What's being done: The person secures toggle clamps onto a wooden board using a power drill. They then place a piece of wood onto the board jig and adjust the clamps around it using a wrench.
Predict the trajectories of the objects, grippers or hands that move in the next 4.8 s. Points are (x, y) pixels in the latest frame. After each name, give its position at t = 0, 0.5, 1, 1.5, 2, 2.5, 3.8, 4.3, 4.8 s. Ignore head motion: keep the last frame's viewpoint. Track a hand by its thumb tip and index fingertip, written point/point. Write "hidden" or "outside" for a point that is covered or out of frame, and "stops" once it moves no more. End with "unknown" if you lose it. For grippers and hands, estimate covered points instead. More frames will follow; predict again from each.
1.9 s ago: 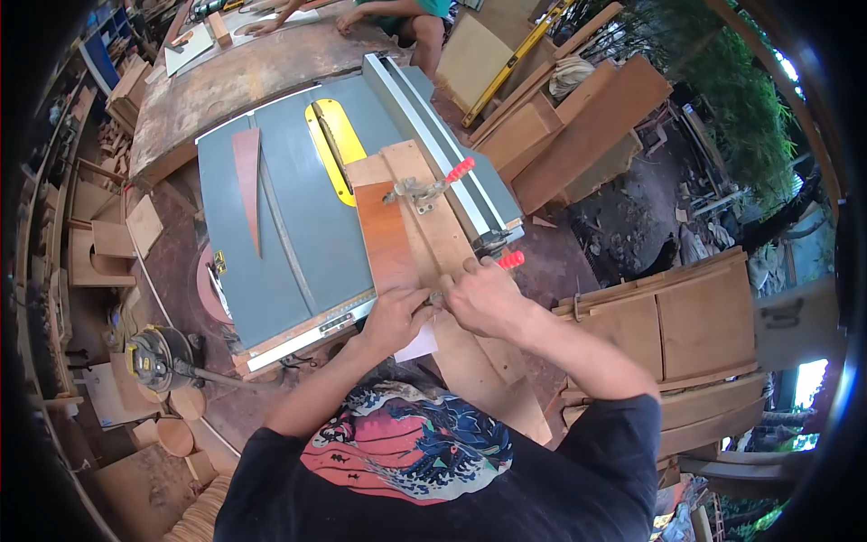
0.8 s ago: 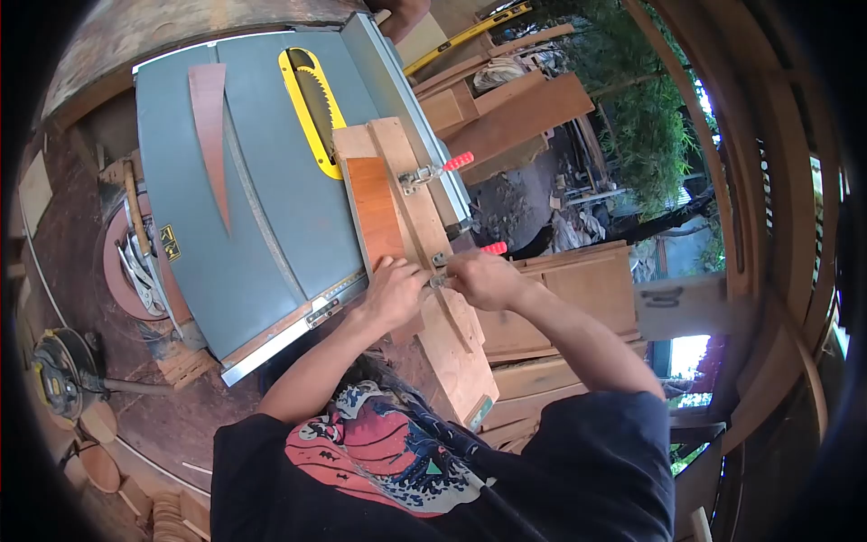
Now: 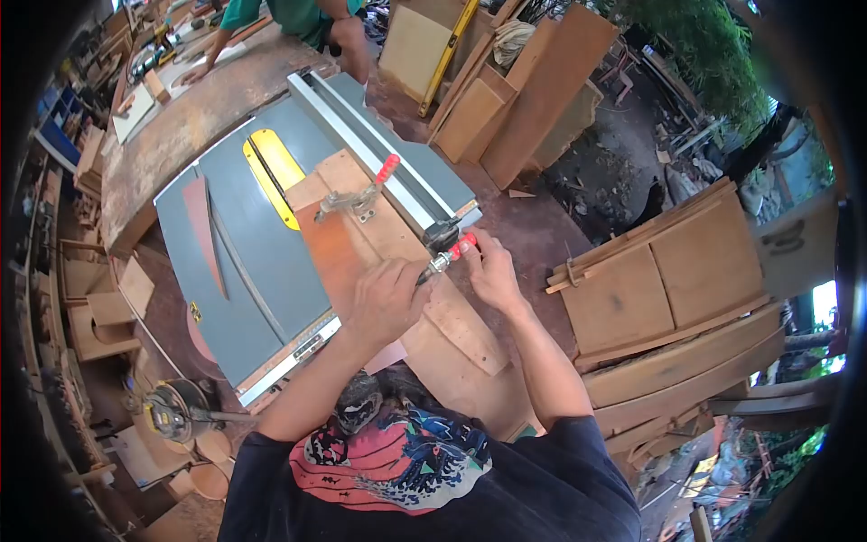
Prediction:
left hand: (433, 283)/(424, 269) (437, 271)/(425, 279) (434, 256)/(431, 278) (431, 255)/(423, 283) (429, 247)/(435, 283) (448, 255)/(434, 275) (341, 215)/(329, 194) (340, 217)/(345, 206) (359, 333)/(333, 323)
right hand: (465, 243)/(465, 232) (465, 263)/(457, 260) (470, 263)/(463, 251) (465, 251)/(455, 243) (465, 213)/(454, 218) (462, 214)/(451, 220) (462, 215)/(454, 217) (467, 213)/(457, 219) (464, 220)/(459, 219)

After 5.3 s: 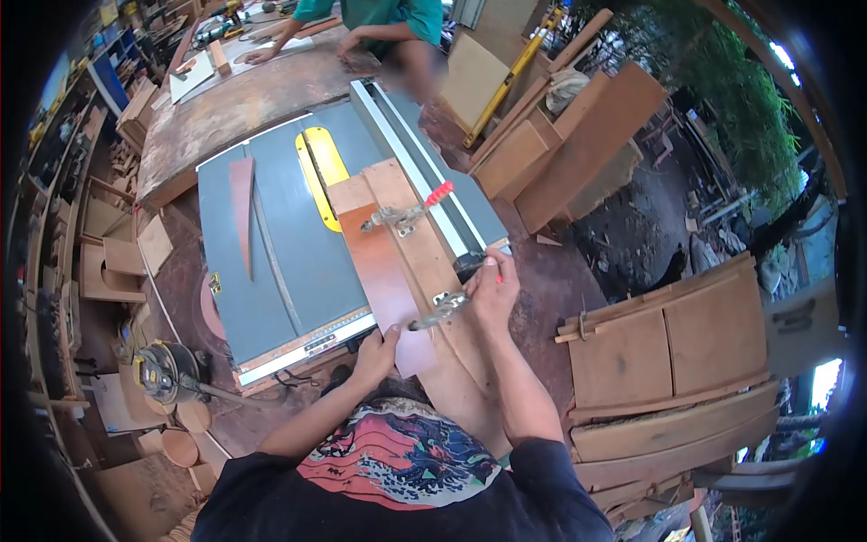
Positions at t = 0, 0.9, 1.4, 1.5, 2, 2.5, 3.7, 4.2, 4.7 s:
plywood jig board: (428, 285) (424, 290) (329, 317) (295, 344) (250, 317) (235, 297) (244, 311) (241, 299) (236, 294)
thin reddish-brown wood panel: (385, 287) (393, 290) (304, 343) (278, 377) (251, 347) (228, 319) (210, 329) (216, 322) (216, 321)
red-handled toggle clamp: (448, 306) (430, 315) (340, 355) (288, 373) (242, 328) (247, 302) (249, 268) (251, 280) (247, 291)
left hand: (392, 327)/(390, 337) (399, 333)/(404, 346) (338, 391)/(347, 392) (314, 405)/(330, 408) (276, 366)/(297, 374) (247, 364)/(239, 345) (250, 294)/(230, 279) (252, 297)/(246, 294) (241, 296)/(260, 299)
right hand: (486, 261)/(481, 254) (471, 267)/(467, 263) (351, 312)/(347, 303) (275, 332)/(270, 323) (232, 293)/(230, 288) (256, 286)/(258, 260) (266, 250)/(247, 246) (261, 262)/(261, 260) (258, 271)/(247, 268)

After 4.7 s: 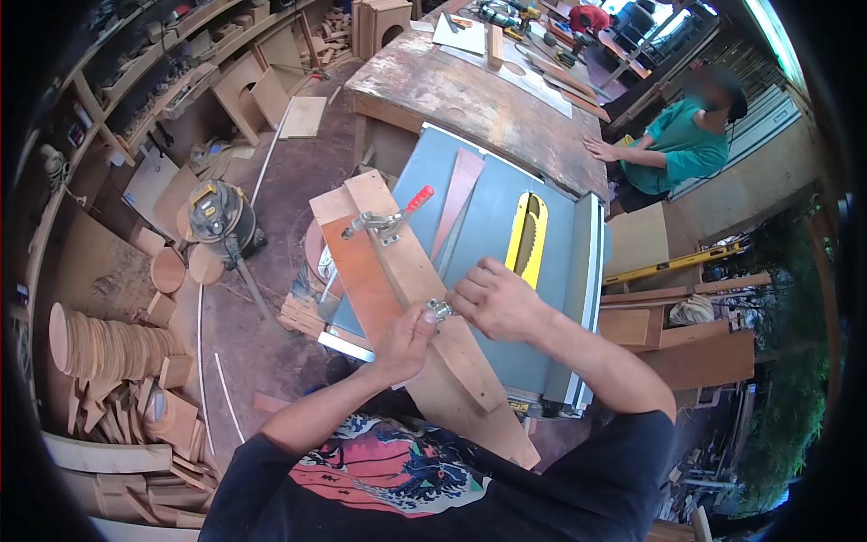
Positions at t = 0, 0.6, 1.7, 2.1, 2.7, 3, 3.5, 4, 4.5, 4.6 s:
plywood jig board: (420, 301) (400, 301) (417, 316) stops
left hand: (431, 314)/(432, 321) (364, 234)/(358, 213) (354, 276)/(334, 249) (365, 276)/(333, 248) (341, 267)/(329, 258) (347, 262)/(335, 251) (350, 257)/(336, 243) stops
right hand: (466, 312)/(457, 299) (461, 327)/(465, 305) (430, 360)/(436, 347) (393, 390)/(416, 354) (396, 392)/(412, 356) (393, 391)/(414, 356) (393, 390)/(418, 353) (395, 392)/(419, 354) (405, 391)/(423, 357) (405, 391)/(419, 360)

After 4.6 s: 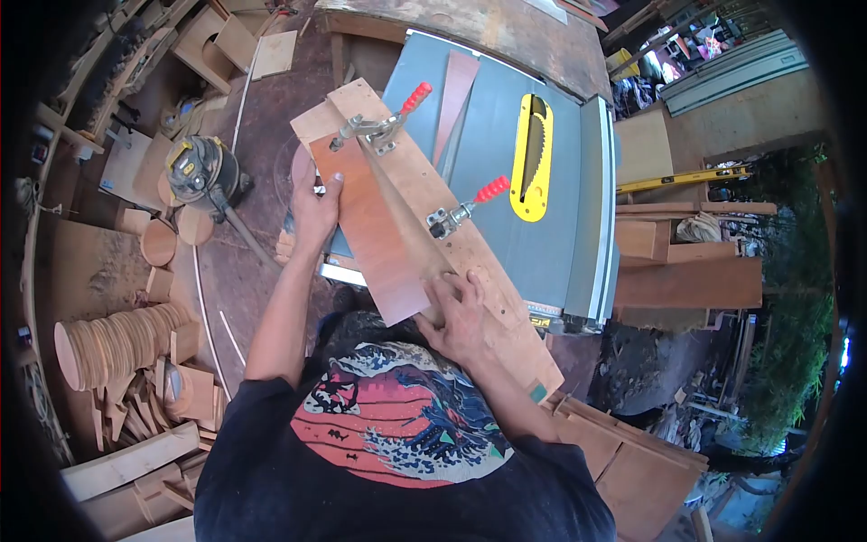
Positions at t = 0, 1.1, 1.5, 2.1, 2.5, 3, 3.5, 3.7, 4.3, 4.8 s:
left hand: (339, 177)/(322, 155) (334, 181)/(316, 165) (337, 182)/(314, 169) (339, 184)/(316, 172) (338, 180)/(322, 164) (335, 183)/(316, 160) (333, 179)/(320, 165) (333, 179)/(321, 166) (332, 180)/(324, 163) (335, 184)/(317, 167)
right hand: (420, 317)/(432, 280) (420, 317)/(416, 294) (424, 320)/(420, 295) (428, 323)/(423, 297) (426, 322)/(431, 297) (427, 323)/(428, 307) (429, 321)/(428, 309) (429, 322)/(429, 308) (432, 323)/(433, 311) (423, 323)/(424, 310)

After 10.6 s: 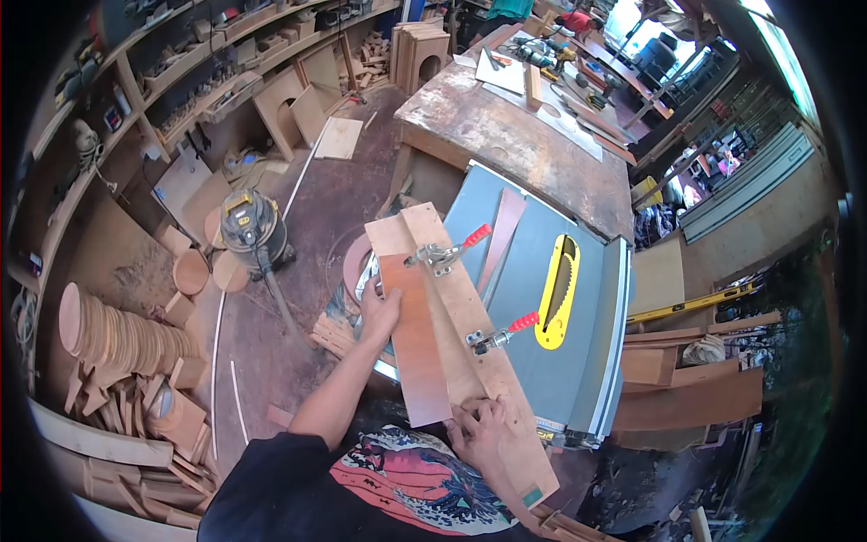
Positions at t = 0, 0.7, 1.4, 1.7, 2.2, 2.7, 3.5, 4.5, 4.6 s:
thin reddish-brown wood panel: (413, 339) (416, 340) (428, 346) (419, 341) (420, 338) (424, 343) (445, 343) (425, 339) (425, 339)
left hand: (397, 289)/(382, 277) (403, 287)/(398, 280) (420, 317)/(410, 297) (488, 350)/(479, 346) (481, 324)/(485, 356) (482, 332)/(479, 332) (492, 343)/(483, 351) (473, 340)/(471, 348) (467, 346)/(466, 339)
right hand: (449, 422)/(452, 409) (450, 424)/(456, 410) (523, 369)/(526, 353) (540, 321)/(539, 309) (540, 293)/(526, 294) (537, 291)/(525, 290) (532, 324)/(528, 308) (515, 350)/(511, 339) (514, 352)/(510, 332)

